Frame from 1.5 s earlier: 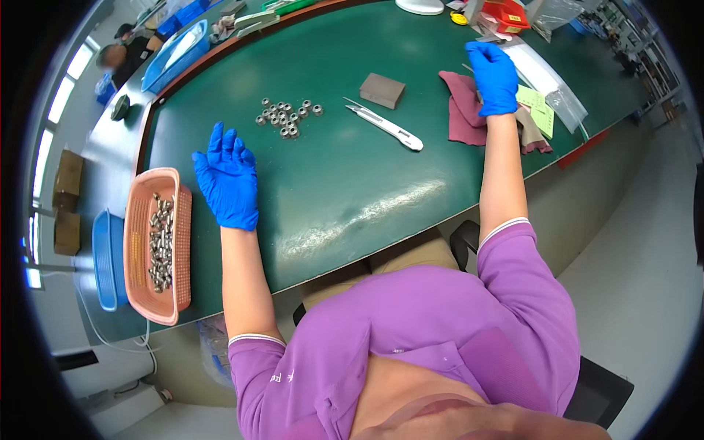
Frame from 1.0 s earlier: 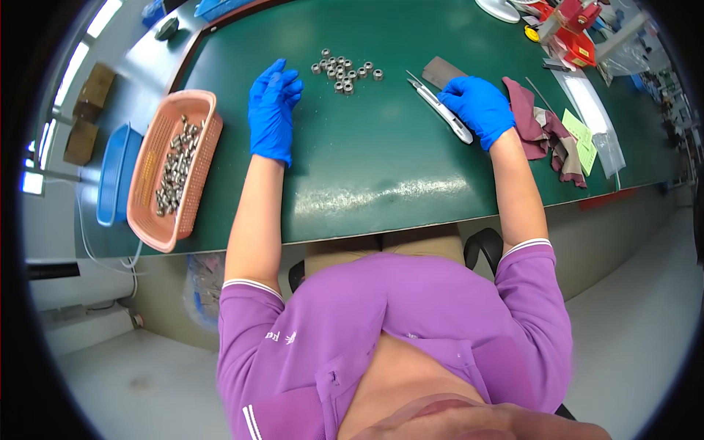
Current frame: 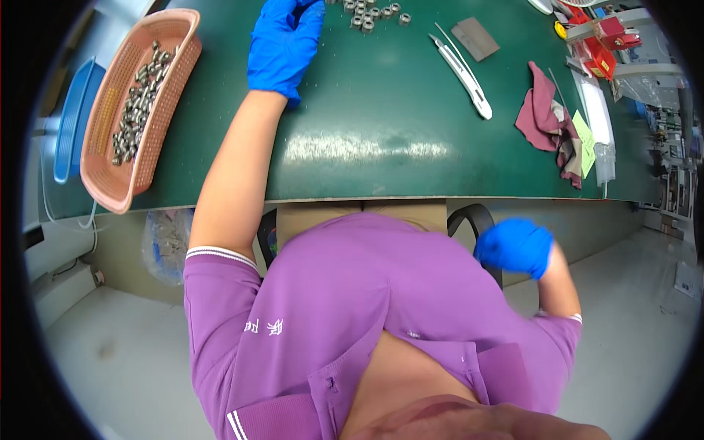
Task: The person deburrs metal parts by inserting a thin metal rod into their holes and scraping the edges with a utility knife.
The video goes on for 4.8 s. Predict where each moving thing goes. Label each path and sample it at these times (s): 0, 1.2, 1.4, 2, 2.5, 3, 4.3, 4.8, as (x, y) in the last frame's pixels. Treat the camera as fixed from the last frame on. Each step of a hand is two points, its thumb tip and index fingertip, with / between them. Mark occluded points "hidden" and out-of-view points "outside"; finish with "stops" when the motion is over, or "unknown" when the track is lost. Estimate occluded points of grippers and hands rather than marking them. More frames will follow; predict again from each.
thin metal rod: (458, 53) (458, 53) (458, 53) (458, 53) (445, 41) outside (461, 99) (448, 98)
small cylindrical metal part: (356, 22) (356, 22) (356, 22) (356, 22) (357, 16) (358, 8) (378, 44) (376, 46)
left hand: (318, 7)/outside (321, 16)/outside (329, 20)/(331, 2) (336, 31)/(342, 10) (350, 23)/(352, 12) (353, 7)/outside (373, 45)/(382, 31) (374, 49)/(377, 31)
right hand: (485, 256)/(486, 252) (453, 85)/(451, 82) (491, 191)/(484, 183) (504, 237)/(504, 239) (450, 52)/(462, 55) (459, 21)/(457, 10) (405, 78)/(409, 60) (398, 78)/(396, 59)

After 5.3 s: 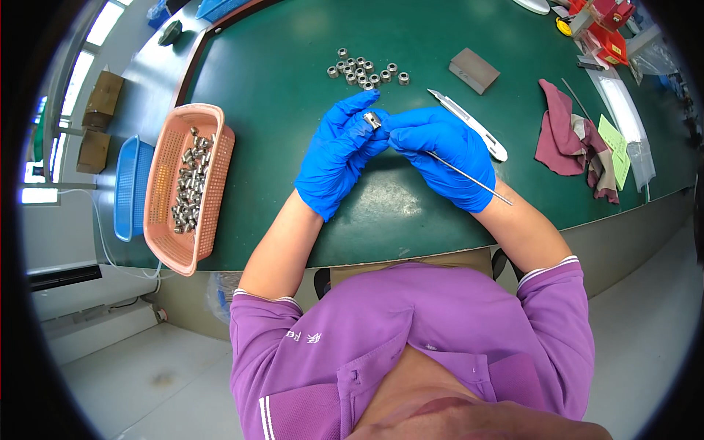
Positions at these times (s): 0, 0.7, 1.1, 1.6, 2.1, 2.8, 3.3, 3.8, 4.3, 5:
thin metal rod: (449, 165) (449, 167) (440, 171) (440, 167) (443, 169) (441, 166) (440, 148) (444, 161) (449, 152) (459, 96)
left hand: (366, 119)/(370, 95) (366, 120)/(359, 86) (367, 122)/(365, 88) stops
right hand: (399, 152)/(393, 139) (400, 152)/(392, 141) (399, 151)/(389, 144) (399, 148)/(390, 139) (397, 155)/(389, 141) (399, 152)/(388, 136) (399, 145)/(386, 131) (400, 146)/(386, 136) (397, 144)/(388, 130) (420, 102)/(420, 93)

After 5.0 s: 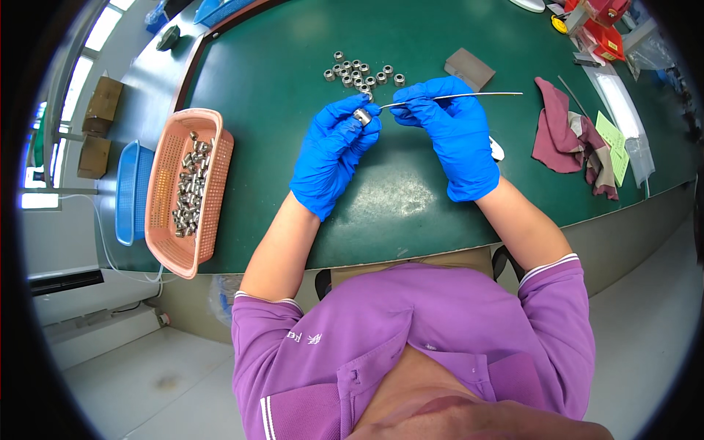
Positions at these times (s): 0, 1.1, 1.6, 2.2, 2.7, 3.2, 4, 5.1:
thin metal rod: (453, 96) (450, 138) (444, 152) (455, 151) (456, 127) (463, 126) (444, 143) (445, 138)
small cylindrical metal part: (362, 117) (365, 119) (368, 123) (369, 122) (374, 127) (370, 122) (372, 124) (366, 117)
left hand: (358, 120)/(360, 94) (356, 125)/(365, 98) (360, 125)/(367, 107) (361, 120)/(367, 95) stops
right hand: (415, 103)/(415, 94) (397, 135)/(390, 121) (393, 144)/(380, 131) (396, 146)/(386, 133) (394, 133)/(390, 120) (396, 129)/(392, 118) (394, 138)/(381, 126) (396, 130)/(386, 118)

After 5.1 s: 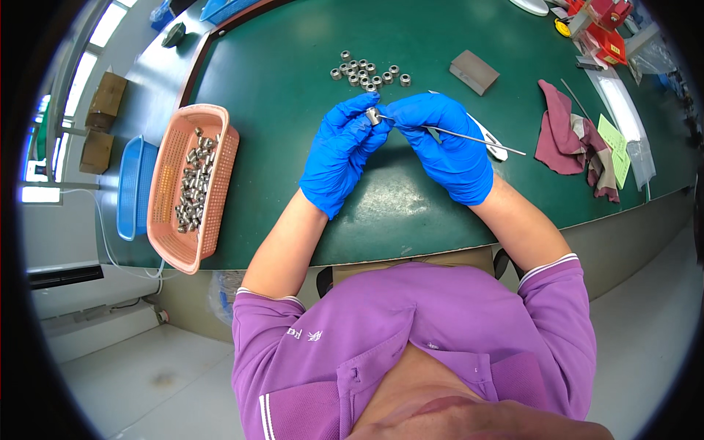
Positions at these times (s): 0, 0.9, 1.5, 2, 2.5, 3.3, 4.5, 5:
thin metal rod: (454, 134) (452, 114) (462, 44) (468, 89) (474, 95) stops
white utility knife: (477, 124) (477, 124) (477, 124) (477, 124) (466, 123) (354, 122) (351, 119) (376, 117)
small cylindrical metal part: (373, 115) (380, 125) (351, 108) (310, 92) (286, 88) (291, 87) (296, 87) (288, 86)
left hand: (369, 120)/(372, 95) (377, 127)/(381, 106) (353, 113)/(348, 82) (306, 93)/(298, 63) (272, 92)/(281, 67) (278, 90)/(293, 67) (282, 90)/(295, 70) (275, 91)/(289, 72)
right hand: (403, 129)/(394, 117) (399, 129)/(394, 118) (471, 68)/(474, 63) (480, 101)/(488, 99) (463, 122)/(475, 118) (398, 124)/(369, 101) (370, 119)/(348, 97) (377, 120)/(371, 94)

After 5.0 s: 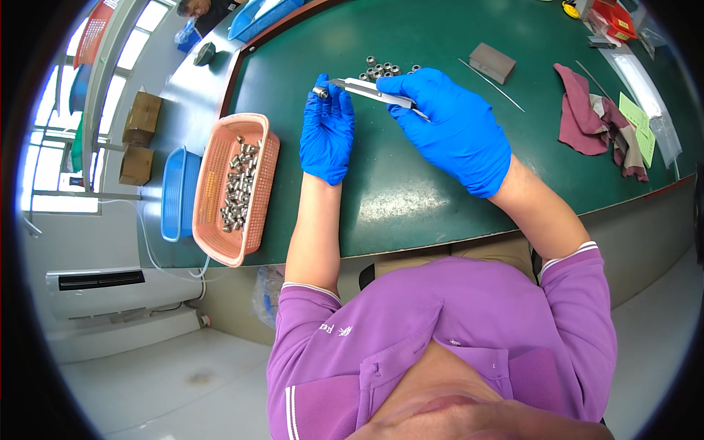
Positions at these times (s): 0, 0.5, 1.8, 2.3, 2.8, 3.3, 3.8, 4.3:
white utility knife: (382, 96) (383, 84) (373, 103) (376, 111) stops
left hand: (309, 97)/(320, 80) (301, 96)/(314, 83) (294, 101)/(302, 91) (301, 99)/(310, 87) (318, 97)/(325, 87) (320, 98)/(328, 87) (318, 98)/(325, 86) (314, 97)/(320, 83)
right hand: (400, 112)/(392, 90) (411, 99)/(393, 72) (395, 117)/(385, 95) (392, 124)/(386, 106) (393, 124)/(385, 110) (396, 117)/(391, 102) (393, 120)/(389, 101) (392, 122)/(387, 103)

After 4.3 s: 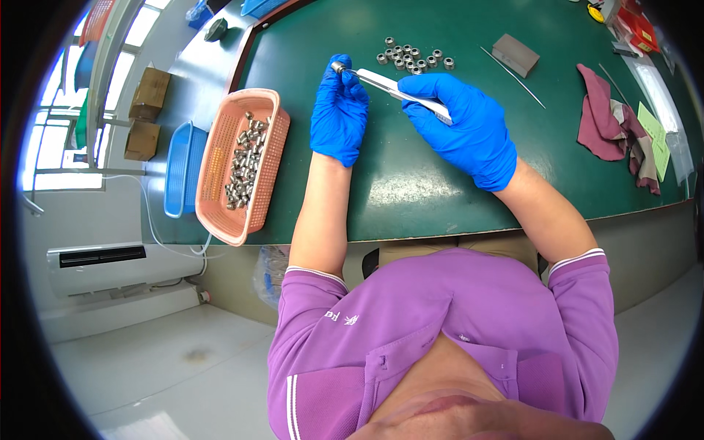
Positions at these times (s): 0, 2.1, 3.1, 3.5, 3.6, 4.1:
white utility knife: (401, 92) (430, 48) (420, 49) (421, 49) (420, 50) (408, 62)
small cylindrical metal part: (338, 67) (408, 85) (414, 94) stops
left hand: (330, 74)/(336, 60) (400, 87)/(408, 73) (398, 94)/(422, 92) (410, 95)/(436, 90) (411, 95)/(435, 85) (403, 96)/(423, 83)
right hand: (412, 105)/(409, 84) (413, 91)/(413, 71) (406, 108)/(409, 83) stops

